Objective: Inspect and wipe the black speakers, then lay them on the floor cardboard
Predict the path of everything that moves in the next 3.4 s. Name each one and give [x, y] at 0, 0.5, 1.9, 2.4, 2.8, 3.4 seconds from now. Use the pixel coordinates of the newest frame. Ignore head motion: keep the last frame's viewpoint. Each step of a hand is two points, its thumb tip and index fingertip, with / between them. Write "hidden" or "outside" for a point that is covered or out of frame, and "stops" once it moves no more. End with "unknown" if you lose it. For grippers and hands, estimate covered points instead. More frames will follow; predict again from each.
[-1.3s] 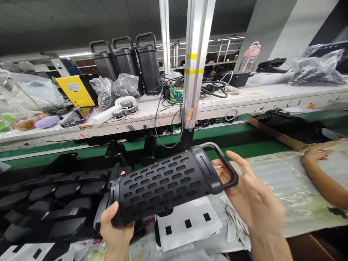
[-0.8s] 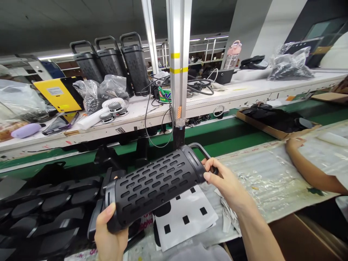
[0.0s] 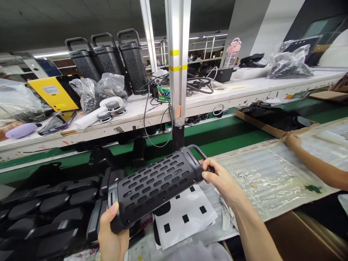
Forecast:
black speaker with handle: [155, 186] [155, 186] [178, 191] [170, 196] [173, 189] [190, 192]
left hand: [117, 200]/[121, 195] [119, 200]/[122, 191] [120, 197]/[128, 178] [130, 191]/[137, 185] [129, 200]/[128, 183] [132, 196]/[144, 186]
right hand: [201, 171]/[206, 171] [201, 170]/[204, 170] [221, 158]/[217, 167] [214, 162]/[211, 174] [224, 156]/[215, 166] [244, 156]/[242, 179]

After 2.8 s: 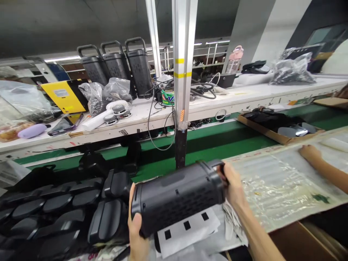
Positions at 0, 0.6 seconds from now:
black speaker with handle: [177, 197] [194, 201]
left hand: [132, 207]/[132, 190] [136, 203]/[147, 193]
right hand: [228, 164]/[219, 175] [249, 166]/[247, 190]

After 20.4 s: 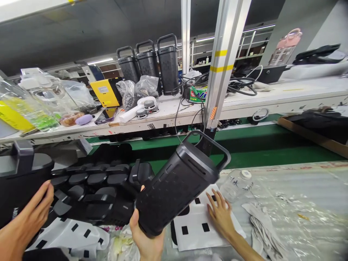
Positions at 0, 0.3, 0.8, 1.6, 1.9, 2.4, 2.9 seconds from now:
black speaker with handle: [174, 188] [185, 196] [187, 213] [184, 212] [185, 214] [209, 211] [211, 201]
white wiping cloth: [265, 232] [270, 232] [217, 192] [223, 176] [243, 212] [283, 170] [237, 170]
left hand: [135, 207]/[138, 193] [148, 201]/[152, 191] [180, 210]/[169, 197] [202, 220]/[194, 192] [200, 224]/[200, 195] [217, 217]/[190, 174] [210, 230]/[184, 178]
right hand: [210, 206]/[206, 198] [269, 227]/[270, 230] [213, 207]/[210, 195] [203, 199]/[200, 189] [232, 224]/[224, 219] [239, 183]/[223, 175] [245, 181]/[224, 172]

